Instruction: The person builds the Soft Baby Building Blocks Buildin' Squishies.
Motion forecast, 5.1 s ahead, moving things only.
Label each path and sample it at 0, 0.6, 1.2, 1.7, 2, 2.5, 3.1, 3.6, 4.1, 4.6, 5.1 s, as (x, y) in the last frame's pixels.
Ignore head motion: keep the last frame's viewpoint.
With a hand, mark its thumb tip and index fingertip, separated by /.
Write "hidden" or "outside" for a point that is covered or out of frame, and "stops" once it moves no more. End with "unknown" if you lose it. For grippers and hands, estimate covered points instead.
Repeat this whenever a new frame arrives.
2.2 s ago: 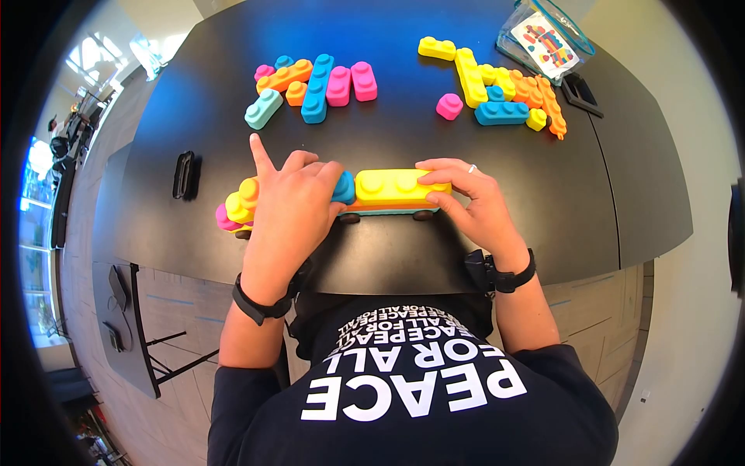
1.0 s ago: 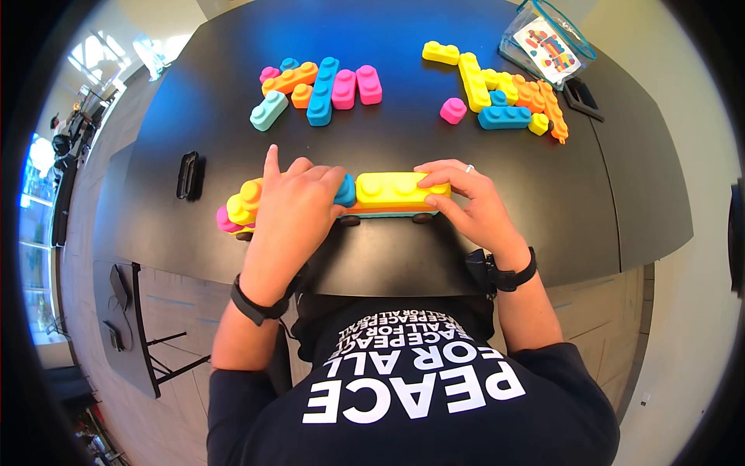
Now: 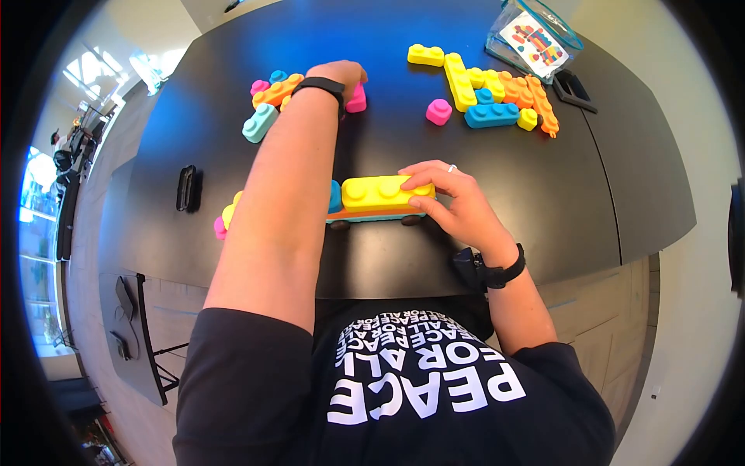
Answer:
multicolored block train: (352, 209) (347, 210) (347, 213) (347, 213) (347, 213) (347, 213) (347, 213) (365, 207) (371, 210) (373, 211) (338, 215)
pink two-stud block: (357, 98) (387, 79) (398, 182) (399, 180) (398, 180) (410, 174) (394, 178) (393, 179) (389, 181) (388, 182) (383, 189)
pink two-stud block: (341, 94) (360, 89) (367, 201) (347, 168) (351, 153) (341, 189) (348, 187) (350, 186) (351, 186) (350, 187) (322, 194)
left hand: (332, 110)/(363, 78) (354, 95)/(392, 64) (376, 213)/(399, 141) (365, 181)/(333, 153) (372, 167)/(343, 139) (336, 204)/(340, 172) (346, 206)/(342, 176) (358, 206)/(344, 176) (356, 209)/(343, 182) (358, 211)/(342, 178) (293, 100)/(307, 49)
right hand: (414, 199)/(406, 188) (412, 200)/(406, 187) (395, 206)/(395, 168) (420, 191)/(407, 176) (411, 200)/(402, 182) (420, 197)/(416, 175) (413, 196)/(400, 166) (405, 199)/(397, 175) (399, 197)/(386, 169) (399, 197)/(385, 167) (402, 192)/(408, 132)

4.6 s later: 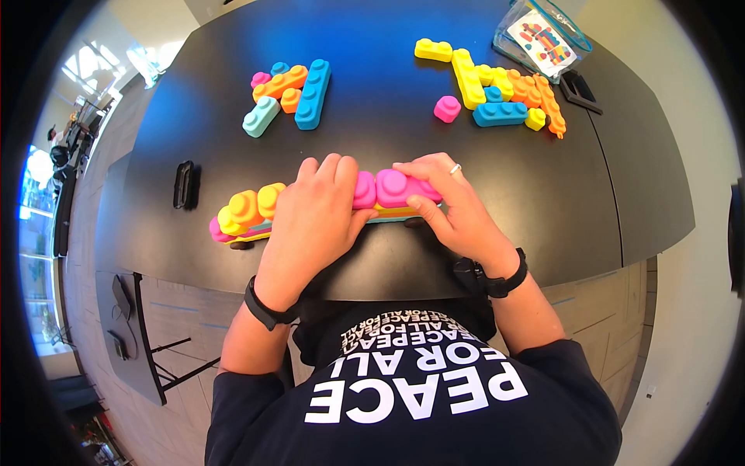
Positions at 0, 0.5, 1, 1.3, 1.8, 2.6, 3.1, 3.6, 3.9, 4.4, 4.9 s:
multicolored block train: (384, 214) (345, 217) (345, 217) (345, 217) (345, 217) (345, 217) (345, 217) (345, 217) (359, 214) (372, 213) (372, 213)
pink two-stud block: (407, 188) (390, 203) stops
pink two-stud block: (362, 190) (339, 202) stops
long blue four-stud block: (312, 94) (312, 94) (317, 85) (324, 62) (374, 171) (372, 176) (369, 183) (371, 179) stops
left hand: (366, 212)/(350, 178) (300, 94)/(317, 39) (311, 142)/(314, 121) (280, 61)/(286, 56) (295, 198)/(309, 207) (318, 209)/(312, 150) (318, 209)/(310, 152) (331, 208)/(312, 157) (342, 210)/(309, 153) (348, 203)/(334, 135) (359, 201)/(360, 143)
right hand: (410, 199)/(396, 167) (415, 194)/(422, 132) (489, 204)/(490, 153) (485, 198)/(494, 146) (440, 194)/(450, 128) (416, 209)/(413, 142) (404, 212)/(404, 146) (403, 195)/(408, 150) (398, 206)/(407, 149) (400, 209)/(394, 155) (402, 195)/(390, 160)

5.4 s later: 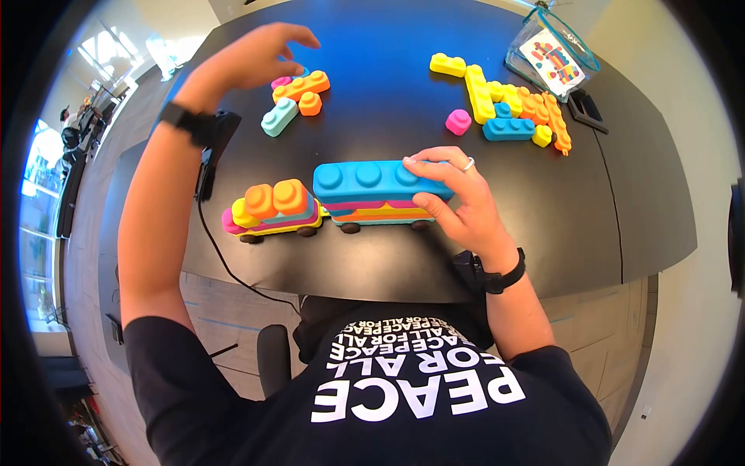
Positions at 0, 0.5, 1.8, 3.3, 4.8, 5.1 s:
multicolored block train: (352, 216) (356, 214) (350, 214) (317, 205) (241, 211) (234, 211)
pink two-stud block: (402, 204) (402, 204) (402, 204) (357, 195) (384, 199) (373, 197)
pink two-stud block: (353, 206) (353, 206) (353, 206) (314, 196) hidden hidden
long blue four-stud block: (385, 181) (386, 181) (374, 180) (323, 171) (381, 179) (369, 176)
small orange one-stud block: (310, 104) (310, 108) (316, 174) hidden (268, 160) (259, 158)
orange wheeled wagon base: (558, 123) (558, 123) (558, 123) (560, 133) (450, 211) (443, 209)
left hand: (294, 69)/(314, 44) (303, 101)/(305, 97) (316, 184)/(326, 153) (304, 198)/(303, 153) (365, 193)/(388, 155) (357, 191)/(378, 156)
right hand: (414, 197)/(405, 163) (412, 198)/(402, 165) (406, 188)/(399, 155) (556, 144)/(573, 140) (474, 228)/(462, 197) (463, 227)/(453, 196)

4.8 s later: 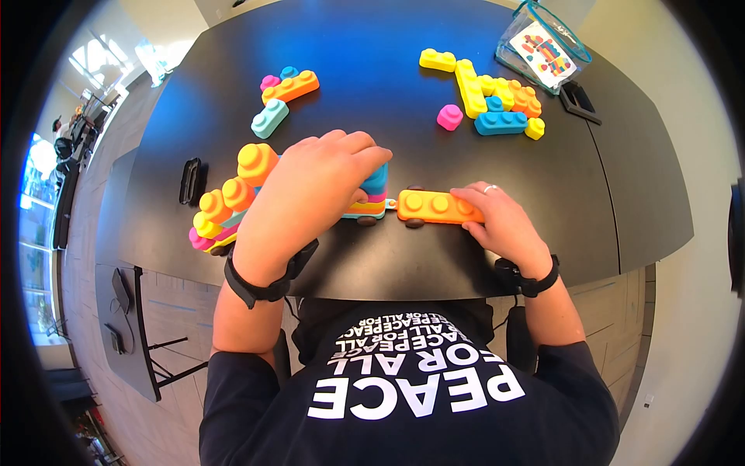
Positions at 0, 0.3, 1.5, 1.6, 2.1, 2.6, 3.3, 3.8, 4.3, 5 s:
multicolored block train: (233, 216) (225, 216) (273, 184) stops
pink two-stud block: (376, 198) (365, 197) (328, 179) stops
long blue four-stud block: (372, 178) (360, 176) (292, 152) stops
small orange one-stud block: (257, 163) (248, 162) (236, 140) stops
orange wheeled wagon base: (443, 207) (436, 205) (426, 193) (427, 192) (424, 185) (424, 187) (426, 193) (416, 202) (422, 201) (423, 207)
blue three-stud block: (501, 122) (501, 122) (501, 122) (501, 123) (503, 133) (499, 125) (468, 147) (417, 181) (418, 181) (416, 187)
left hand: (357, 192)/(379, 153) (348, 190)/(369, 155) (351, 208)/(370, 164) (379, 237)/(382, 187) (375, 236)/(373, 189) (385, 229)/(379, 176) (377, 218)/(380, 170) (375, 236)/(370, 173) (380, 237)/(389, 177) (379, 238)/(385, 189)
right hand: (468, 223)/(455, 193) (457, 223)/(446, 192) (500, 148)/(502, 117) (515, 137)/(514, 107) (522, 134)/(519, 117) (512, 135)/(506, 123) (478, 170)/(483, 139) (430, 197)/(425, 166) (445, 216)/(434, 165) (447, 217)/(432, 175)

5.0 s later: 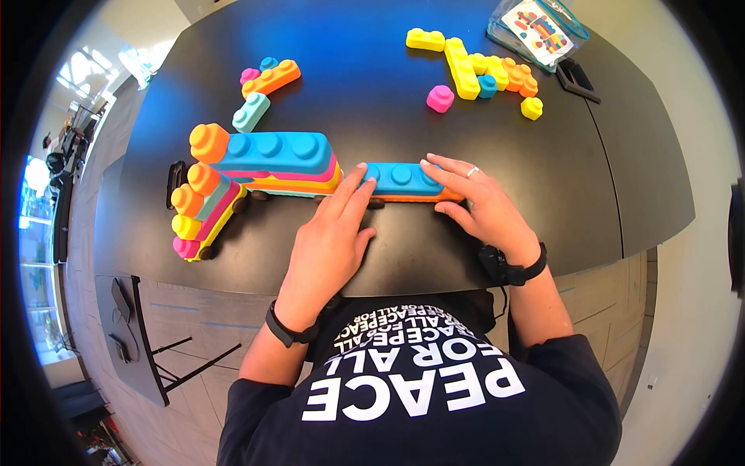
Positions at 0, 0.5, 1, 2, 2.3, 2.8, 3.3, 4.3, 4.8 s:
orange wheeled wagon base: (413, 198) (443, 194) (441, 193) (433, 198) (433, 199) (435, 198) (433, 198) (435, 200) (434, 205)
small yellow one-stud block: (531, 107) (531, 107) (533, 109) (454, 178) (455, 179) (459, 178) (465, 191) stops
orange two-stud block: (527, 80) (527, 80) (527, 80) (527, 80) (527, 80) (527, 80) (527, 80) (529, 85) (463, 160)
orange two-stud block: (513, 75) (513, 75) (513, 75) (513, 75) (513, 75) (513, 75) (513, 75) (521, 71) (442, 164)
left hand: (367, 233)/(371, 181) (398, 232)/(417, 177) (398, 232)/(414, 177) (399, 230)/(414, 178) (399, 230)/(414, 178) (402, 231)/(416, 177) (402, 232)/(418, 178) (404, 234)/(420, 179) (446, 194)/(421, 110)
right hand: (440, 207)/(421, 163) (448, 193)/(440, 145) (533, 123)/(530, 98) (467, 190)/(449, 162) (465, 191)/(450, 164) (460, 195)/(447, 167) (486, 106)/(491, 79) (530, 91)/(528, 81) (456, 186)/(456, 153)

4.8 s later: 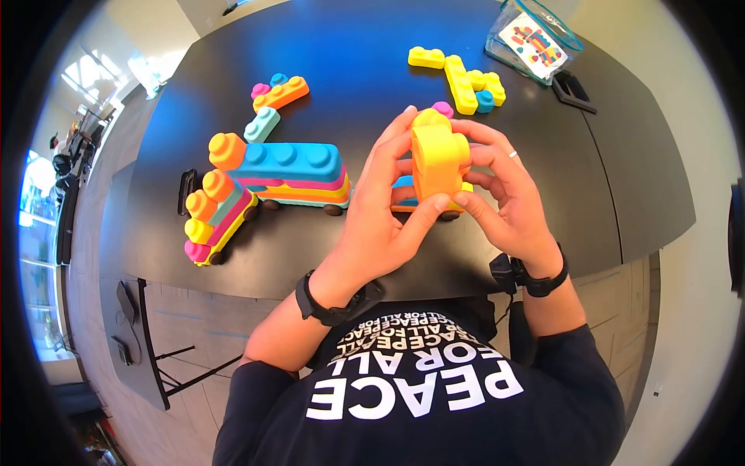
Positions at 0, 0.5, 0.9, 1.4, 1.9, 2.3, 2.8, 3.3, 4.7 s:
orange two-stud block: (452, 160) (464, 168) (450, 176) (444, 180) (446, 187) (451, 187) (449, 185) (447, 183) (442, 184)
orange two-stud block: (433, 161) (387, 196) (396, 221) (398, 220) (399, 194) (416, 171) (417, 171) (413, 178) (392, 179)
left hand: (444, 198)/(420, 124) (394, 225)/(376, 178) (386, 243)/(392, 206) (391, 244)/(391, 207) (399, 230)/(373, 161) (395, 193)/(403, 160) (390, 186)/(404, 159) (388, 197)/(396, 174) (405, 247)/(409, 182)
right hand: (453, 192)/(452, 162) (465, 190)/(469, 161) (456, 197)/(439, 161) (453, 219)/(436, 176) (451, 225)/(439, 180) (452, 226)/(440, 180) (451, 225)/(439, 179) (450, 225)/(439, 179) (439, 228)/(432, 169)

